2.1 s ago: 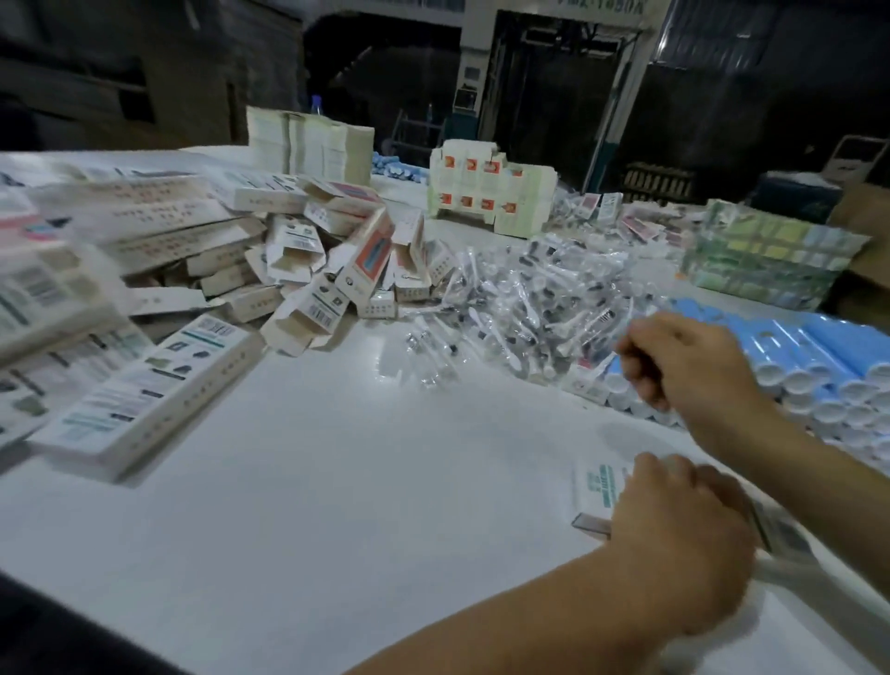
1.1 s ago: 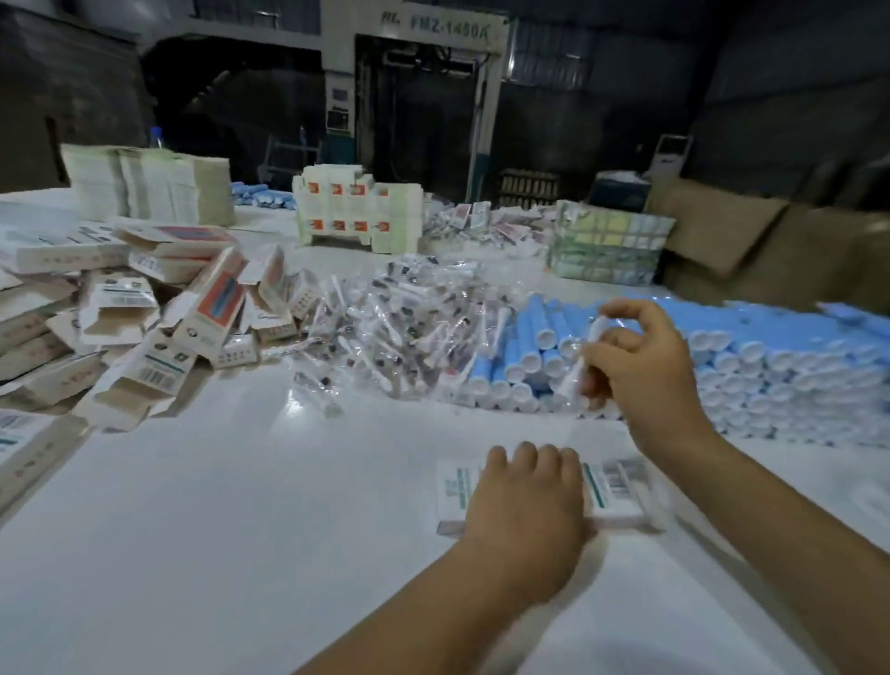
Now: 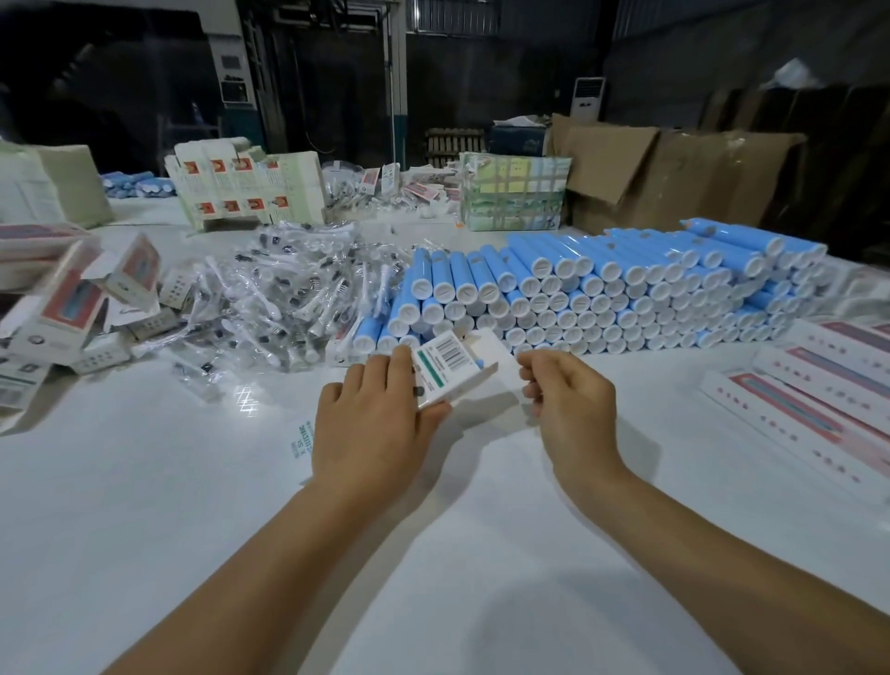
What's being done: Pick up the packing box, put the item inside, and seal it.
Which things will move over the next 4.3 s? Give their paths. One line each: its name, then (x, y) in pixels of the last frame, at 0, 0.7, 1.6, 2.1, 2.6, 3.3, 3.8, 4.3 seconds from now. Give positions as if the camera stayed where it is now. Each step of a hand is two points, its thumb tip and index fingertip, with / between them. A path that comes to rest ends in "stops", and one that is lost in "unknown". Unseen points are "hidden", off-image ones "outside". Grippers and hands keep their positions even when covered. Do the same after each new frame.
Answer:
white printed toothbrush box: (389, 404) (395, 417) (400, 425) (408, 417) (410, 422) (409, 412) (414, 416) (405, 420)
left hand: (443, 394)/(398, 338) (453, 411)/(413, 352) (459, 424)/(418, 367) (467, 414)/(424, 352) (476, 421)/(428, 365) (463, 425)/(420, 369) (462, 441)/(422, 372) (470, 418)/(422, 357)
right hand: (535, 358)/(517, 358) (488, 389)/(474, 379) (483, 377)/(477, 387) (488, 358)/(471, 351) (484, 381)/(486, 345) (502, 372)/(481, 349) (501, 379)/(480, 352) (488, 384)/(488, 347)

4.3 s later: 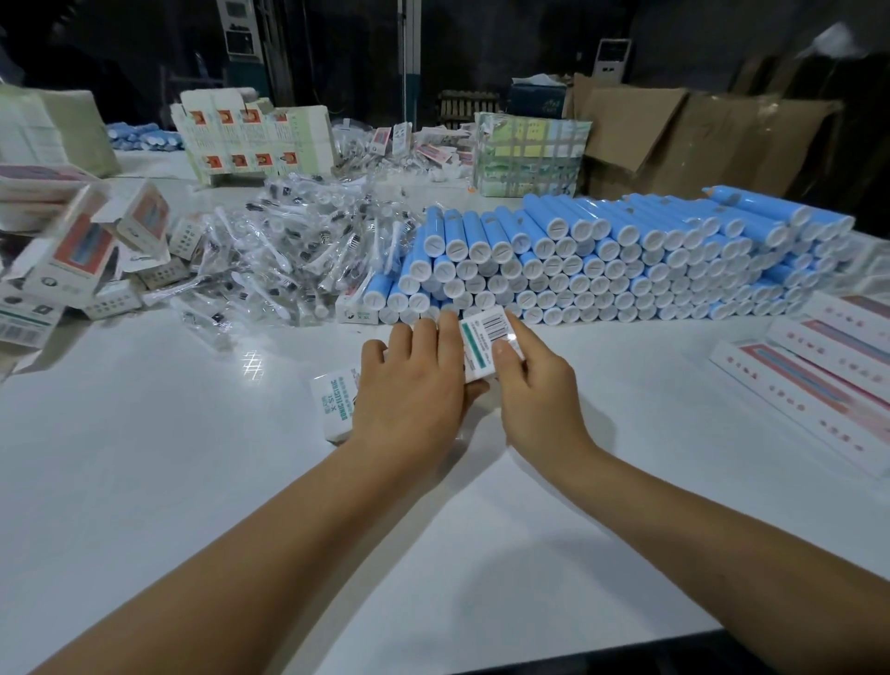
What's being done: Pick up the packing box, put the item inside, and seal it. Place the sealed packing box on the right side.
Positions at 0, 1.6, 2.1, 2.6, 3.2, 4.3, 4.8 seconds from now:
white printed toothbrush box: (414, 373) (473, 296) outside outside hidden hidden hidden
right hand: (499, 340)/(500, 305) (503, 332)/(511, 283) outside outside (501, 374)/(485, 377) unknown

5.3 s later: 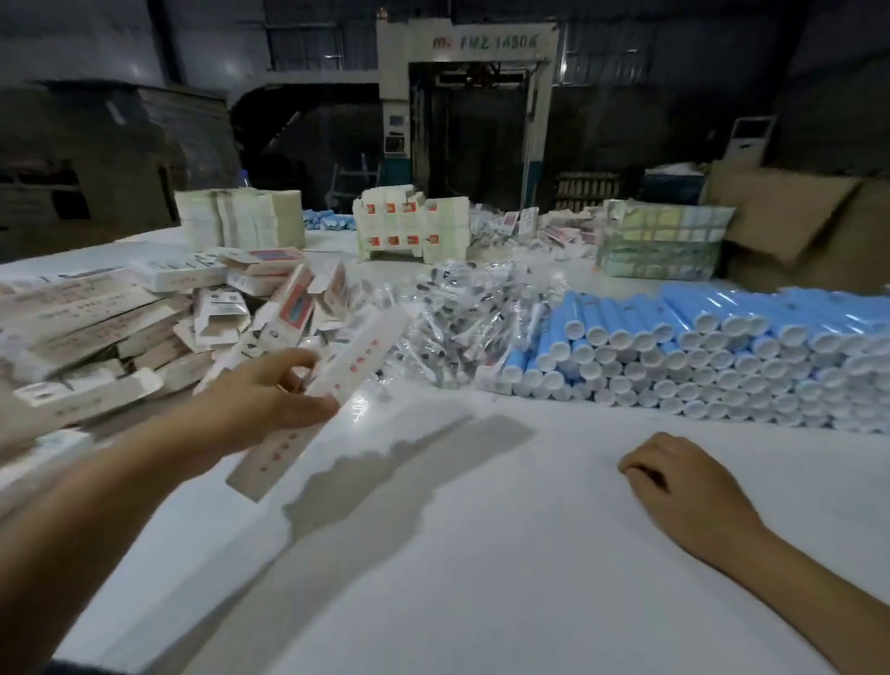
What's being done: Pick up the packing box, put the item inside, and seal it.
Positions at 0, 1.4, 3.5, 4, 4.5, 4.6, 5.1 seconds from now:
white printed toothbrush box: (320, 401) (560, 472) hidden hidden hidden hidden (562, 448)
plastic-wrapped white brush head: (373, 376) (373, 376) (373, 376) hidden hidden hidden (666, 427)
left hand: (334, 407)/(333, 359) (630, 483)/(580, 448) unknown
right hand: (631, 475)/(617, 481) outside unknown

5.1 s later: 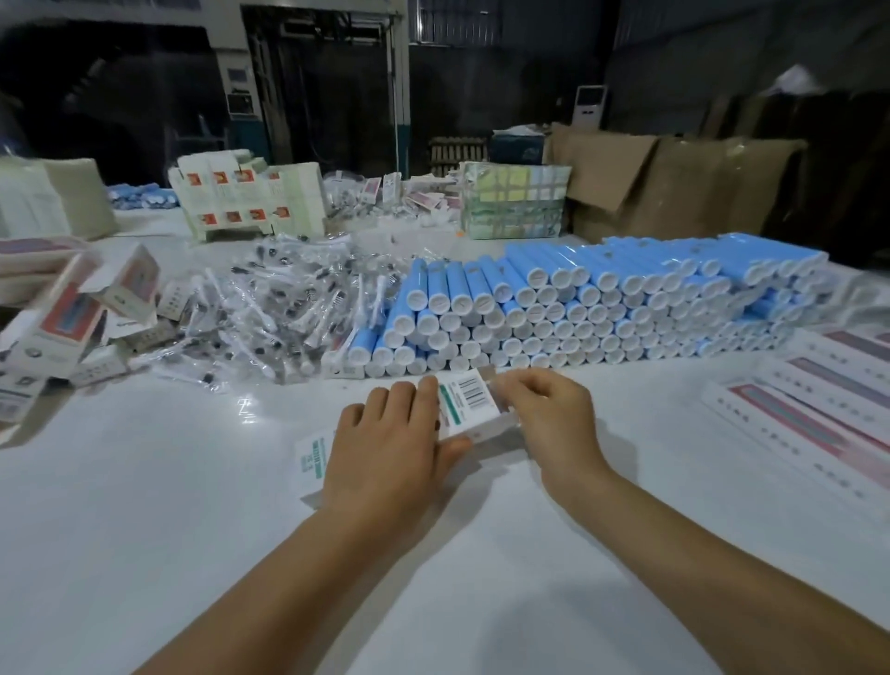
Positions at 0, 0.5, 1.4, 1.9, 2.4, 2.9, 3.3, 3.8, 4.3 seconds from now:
left hand: (466, 433)/(426, 382) (446, 413)/(400, 358) (463, 444)/(416, 399) (475, 429)/(424, 384) (478, 434)/(429, 393) (466, 446)/(425, 387) (472, 440)/(430, 388) (479, 423)/(423, 387) (470, 439)/(419, 389)
right hand: (492, 378)/(494, 386) (492, 391)/(464, 390) (484, 396)/(480, 408) (498, 363)/(460, 370) (491, 386)/(467, 380) (503, 380)/(486, 351) (491, 394)/(493, 351) (491, 403)/(479, 373) (480, 409)/(473, 380)

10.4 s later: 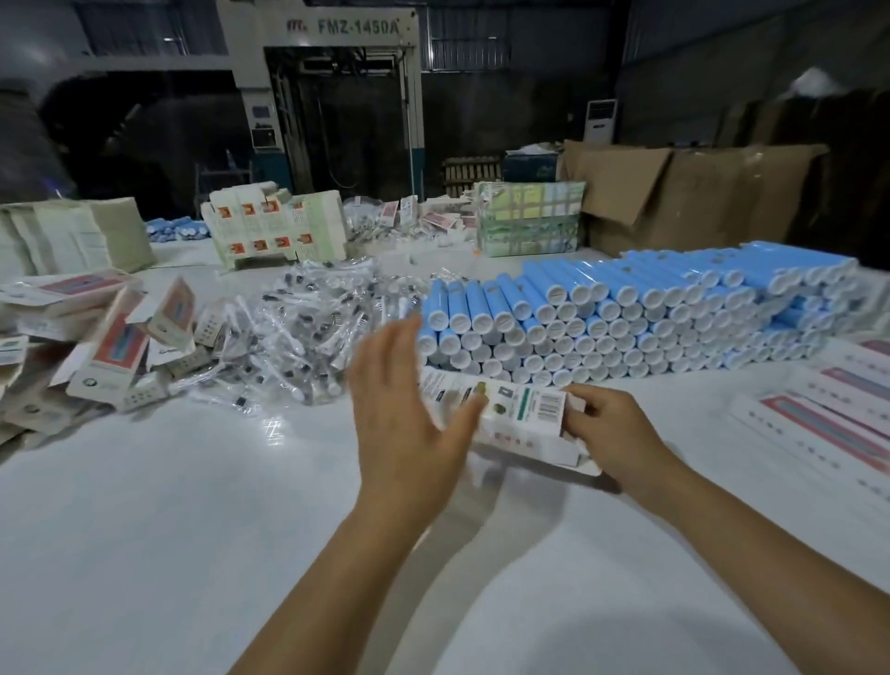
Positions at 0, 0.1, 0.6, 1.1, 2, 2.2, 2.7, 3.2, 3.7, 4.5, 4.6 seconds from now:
white printed toothbrush box: (489, 413) (486, 432) (469, 457) (442, 472) (426, 454) (422, 457) (424, 458) (440, 466) (441, 466) (422, 449) (421, 449)
blue electric toothbrush handle: hidden hidden hidden hidden (563, 306) (572, 399) hidden hidden hidden hidden hidden
plastic-wrapped white brush head: hidden hidden hidden hidden hidden hidden hidden (387, 313) (374, 317) (527, 391) (514, 403)
left hand: (483, 386)/(416, 307) (547, 459)/(508, 347) (535, 467)/(510, 398) (497, 508)/(466, 446) (491, 452)/(458, 392) (489, 449)/(452, 393) (488, 451)/(451, 395) (483, 462)/(452, 409) (487, 472)/(454, 418) (487, 452)/(447, 405) (484, 446)/(444, 408)
right hand: (547, 407)/(535, 403) (542, 414)/(531, 423) (555, 423)/(539, 420) (549, 246)/(544, 261) (577, 263)/(600, 222) (603, 369)/(638, 344) (580, 401)/(560, 397) (380, 283)/(372, 267) (376, 312)/(381, 309) (530, 378)/(548, 374) (511, 386)/(510, 389)

